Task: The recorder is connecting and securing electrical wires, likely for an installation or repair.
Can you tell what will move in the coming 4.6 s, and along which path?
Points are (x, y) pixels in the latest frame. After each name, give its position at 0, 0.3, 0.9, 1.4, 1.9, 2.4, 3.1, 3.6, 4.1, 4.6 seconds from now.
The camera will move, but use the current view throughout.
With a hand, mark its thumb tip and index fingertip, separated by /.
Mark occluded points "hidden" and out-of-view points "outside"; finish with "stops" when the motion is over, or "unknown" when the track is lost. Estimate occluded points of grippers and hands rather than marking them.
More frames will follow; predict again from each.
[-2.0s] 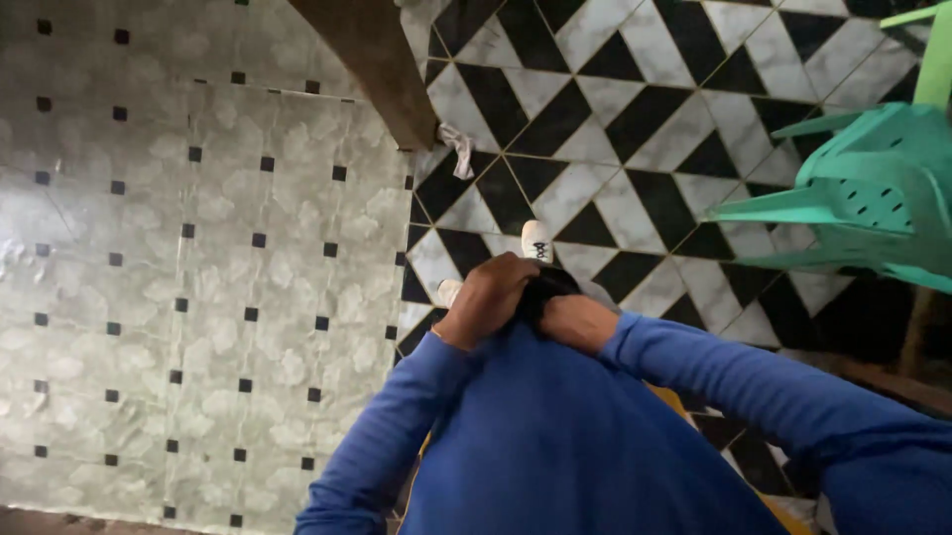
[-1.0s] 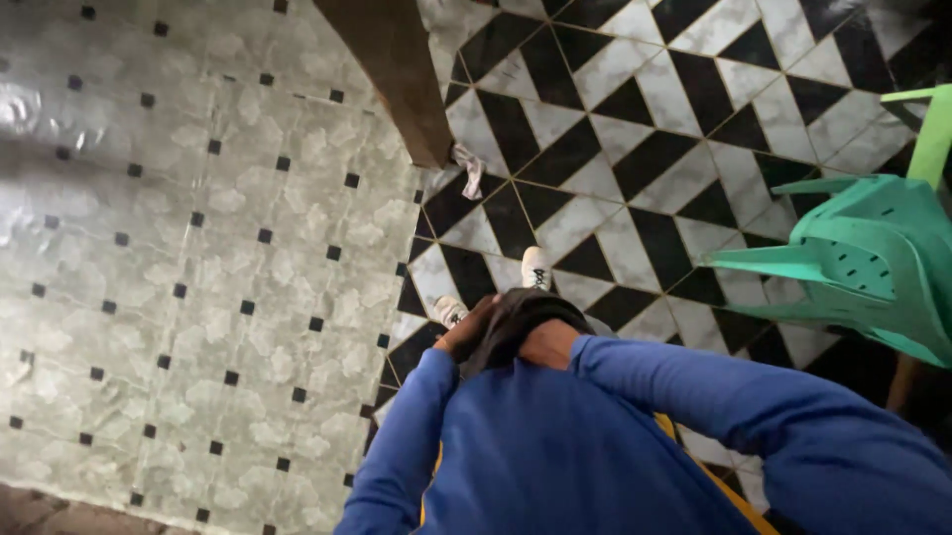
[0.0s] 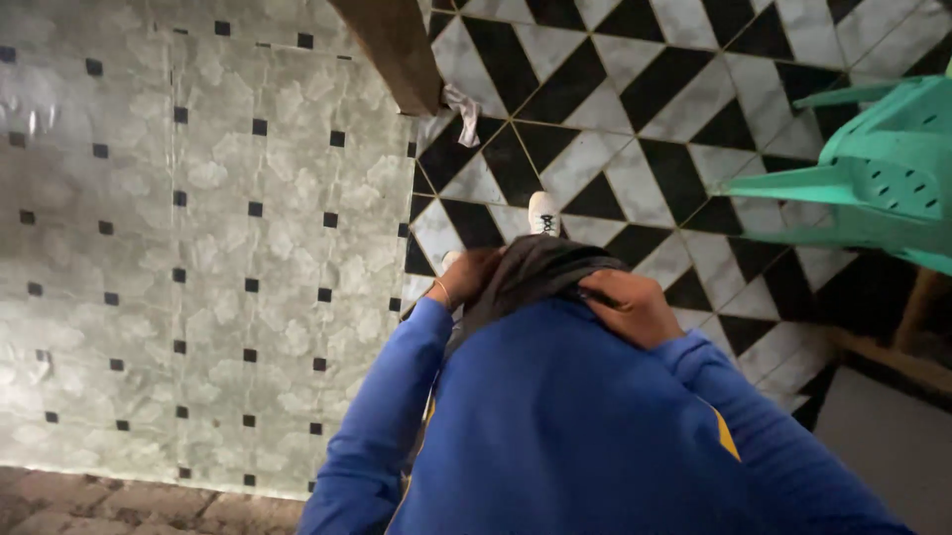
small clear plastic packet: hidden hidden (575, 306) (557, 321) (535, 302) (519, 282) (530, 259) (558, 262) (570, 274) (574, 283)
left hand: (498, 256)/(499, 248) (553, 320)/(572, 288) (558, 314)/(556, 299) (538, 329)/(542, 320) (533, 308)/(525, 291) (503, 273)/(520, 279) (522, 272)/(523, 253) (533, 285)/(522, 245) (534, 283)/(535, 252) (536, 290)/(533, 259)
right hand: (589, 302)/(585, 282) (593, 312)/(584, 285) (595, 311)/(580, 287) (604, 321)/(583, 299) (604, 323)/(587, 305) (592, 310)/(587, 293) (560, 255)/(554, 254) (591, 247)/(569, 238) (581, 256)/(571, 250) (584, 274)/(581, 263)

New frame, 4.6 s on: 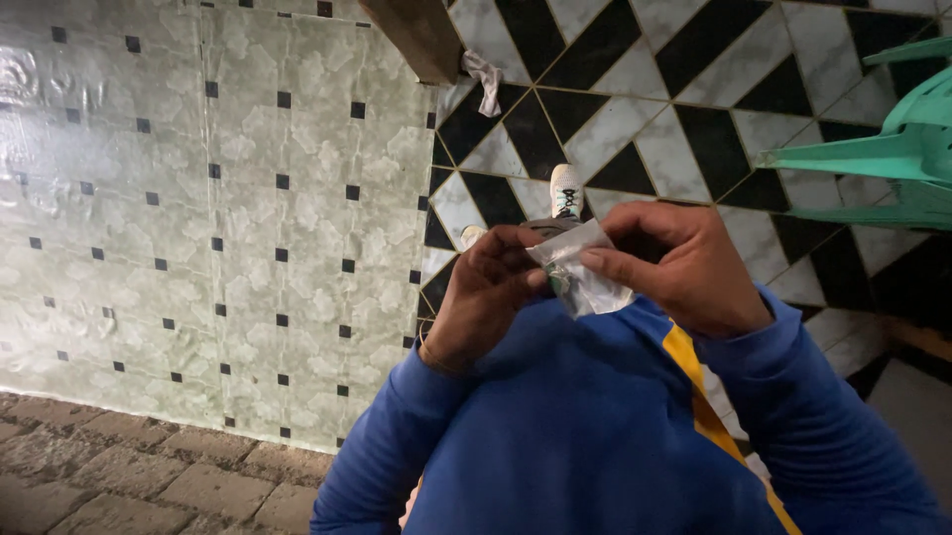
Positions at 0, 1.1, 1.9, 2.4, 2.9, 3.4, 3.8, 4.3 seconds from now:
small clear plastic packet: (582, 269) (583, 274) (570, 269) (529, 259) (567, 241) (775, 280) outside outside
left hand: (541, 275)/(540, 240) (567, 285)/(566, 236) (529, 259)/(534, 235) (534, 245)/(524, 223) (519, 244)/(522, 234) (613, 253)/(623, 243) (729, 198)/(745, 190) outside
right hand: (591, 261)/(590, 247) (598, 263)/(595, 254) (616, 140)/(620, 133) (549, 233)/(546, 220) (547, 246)/(542, 240) (631, 273)/(639, 265) (885, 153)/(882, 155) outside

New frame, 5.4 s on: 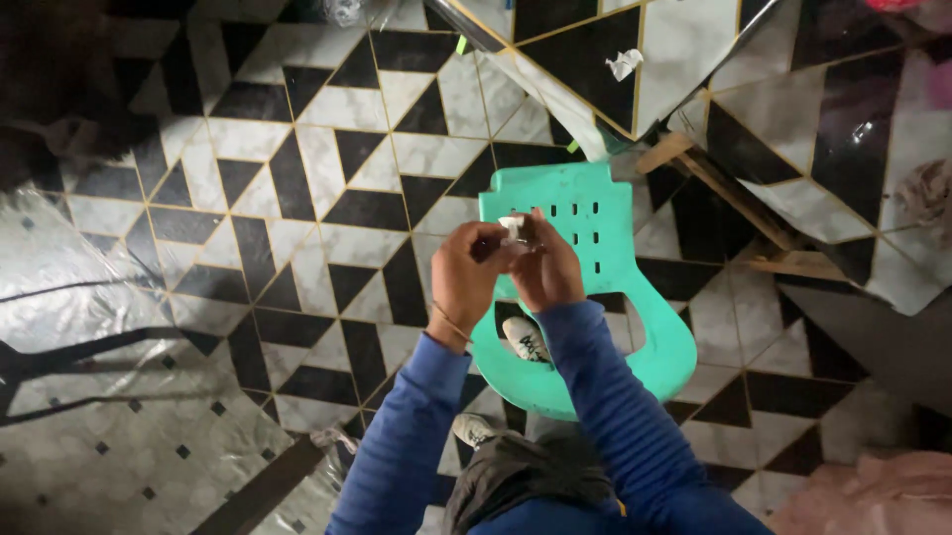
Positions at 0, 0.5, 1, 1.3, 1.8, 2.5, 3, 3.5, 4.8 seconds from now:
small clear plastic packet: (515, 232) (511, 130) (607, 67) (607, 67) (607, 67) hidden hidden hidden hidden
small green cable connector: hidden (531, 230) (557, 232) (546, 235) (460, 286) (351, 429) outside hidden outside
small connector cap: hidden hidden (566, 236) (558, 241) (517, 275) hidden hidden hidden hidden
left hand: (513, 246)/(504, 234) (478, 152)/(475, 152) (512, 151)/(510, 163) (552, 256)/(532, 244) (462, 291)/(466, 275) (323, 438)/(335, 413) outside/(288, 534) outside outside
right hand: (542, 211)/(518, 217) (559, 215)/(520, 214) (595, 219)/(546, 209) (609, 222)/(536, 210) (580, 242)/(499, 235) (344, 478)/(328, 472) outside outside outside

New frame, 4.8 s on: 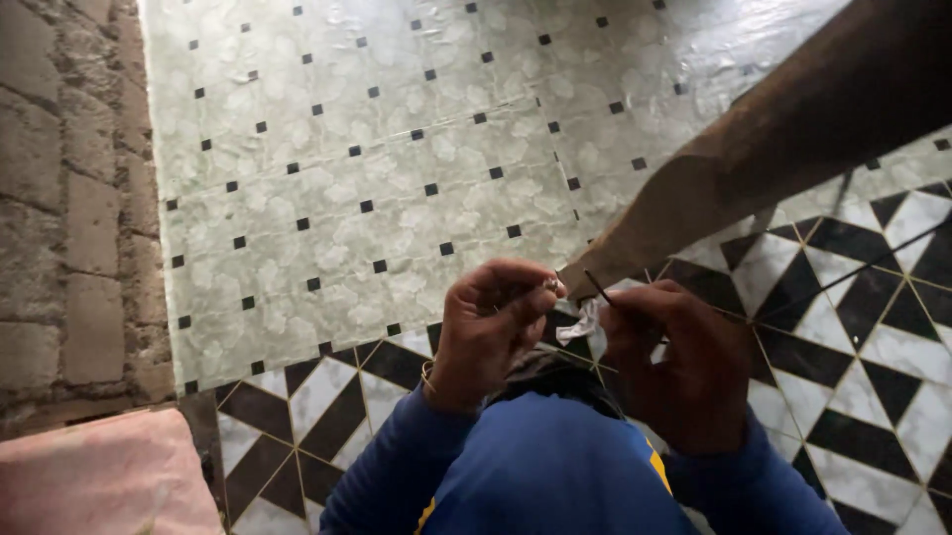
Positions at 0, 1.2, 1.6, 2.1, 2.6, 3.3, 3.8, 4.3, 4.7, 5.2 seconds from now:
small green cable connector: (550, 284) hidden hidden hidden hidden (533, 294) (542, 303) (543, 293) (543, 289) (545, 286)
thin black cable: (598, 288) (613, 296) (619, 281) (626, 265) (554, 303) (574, 305) (769, 309) (768, 312) (774, 315) (762, 306)
left hand: (544, 294)/(545, 273) (597, 312)/(604, 304) (588, 293)/(594, 296) (549, 314)/(553, 311) (551, 322)/(553, 306) (533, 303)/(537, 295) (536, 309)/(538, 300) (548, 312)/(544, 297) (546, 304)/(544, 295) (546, 298)/(548, 292)
right hand: (609, 312)/(620, 294) (611, 323)/(630, 307) (603, 311)/(625, 298) (616, 305)/(632, 285) (568, 323)/(578, 305) (572, 330)/(588, 305) (563, 335)/(573, 315) (557, 327)/(570, 305) (555, 325)/(564, 299) (555, 317)/(569, 295)

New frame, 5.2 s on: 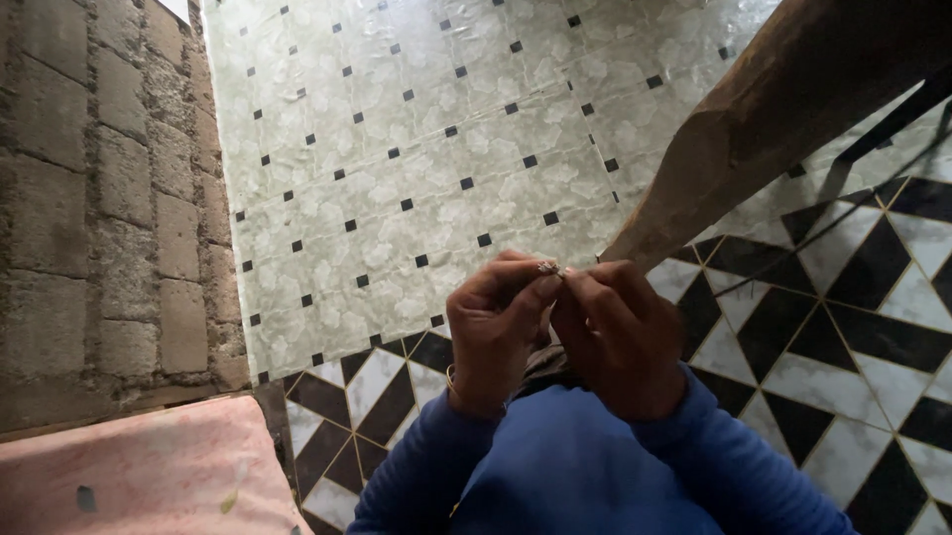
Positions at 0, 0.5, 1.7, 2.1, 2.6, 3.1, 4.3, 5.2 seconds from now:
small green cable connector: (547, 267) (549, 273) (549, 291) (552, 298) (552, 300) (542, 275) hidden (579, 302)
thin black cable: (765, 270) (772, 272) (774, 279) (798, 267) (793, 270) (730, 255) (713, 230) (774, 278)
left hand: (548, 280)/(550, 273) (543, 282)/(546, 277) (544, 296)/(540, 288) (547, 304)/(540, 293) (543, 300)/(538, 294) (540, 282)/(542, 279) (566, 345)/(564, 336) (574, 313)/(578, 302)
right hand: (556, 296)/(567, 273) (551, 302)/(561, 282) (554, 311)/(565, 302) (563, 317)/(565, 305) (560, 325)/(557, 304) (546, 294)/(553, 274) (585, 343)/(582, 354) (589, 329)/(592, 317)

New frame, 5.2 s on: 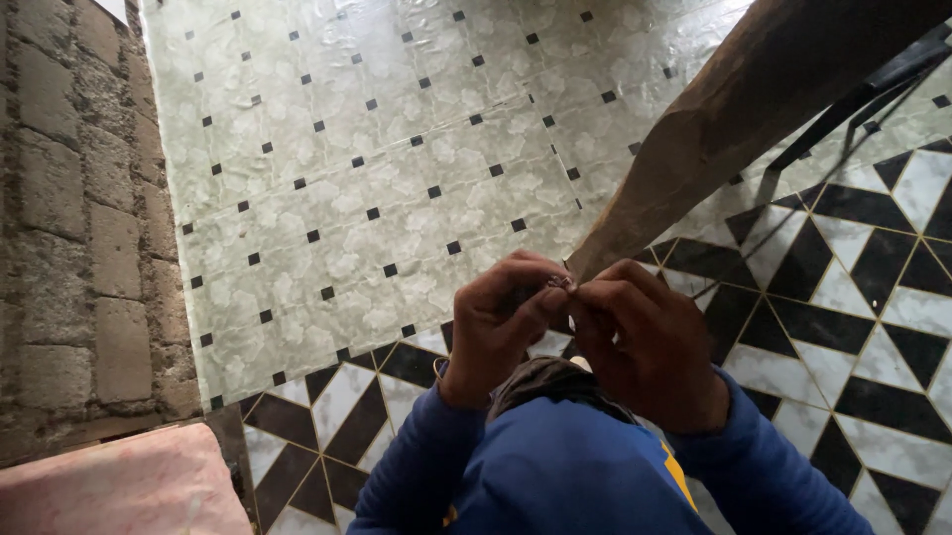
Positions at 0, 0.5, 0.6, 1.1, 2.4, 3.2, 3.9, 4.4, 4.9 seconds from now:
small green cable connector: (559, 281) hidden hidden hidden (567, 252) (564, 256) (549, 255) (549, 250) (545, 260)
thin black cable: (747, 256) (769, 245) (773, 243) (801, 230) (760, 236) (762, 237) (734, 226) (724, 220) (730, 228)
left hand: (554, 292)/(559, 281) (519, 285)/(517, 274) (515, 282)/(512, 270) (593, 290)/(592, 272) (558, 262)/(564, 255) (564, 272)/(560, 260) (548, 264)/(546, 257) (536, 264)/(546, 254) (537, 267)/(538, 268)
right hand: (570, 306)/(574, 294) (633, 334)/(624, 314) (610, 358)/(596, 331) (606, 289)/(618, 270) (589, 283)/(591, 272) (578, 279)/(581, 270) (567, 271)/(571, 265) (562, 270)/(557, 268) (557, 281)/(554, 274)

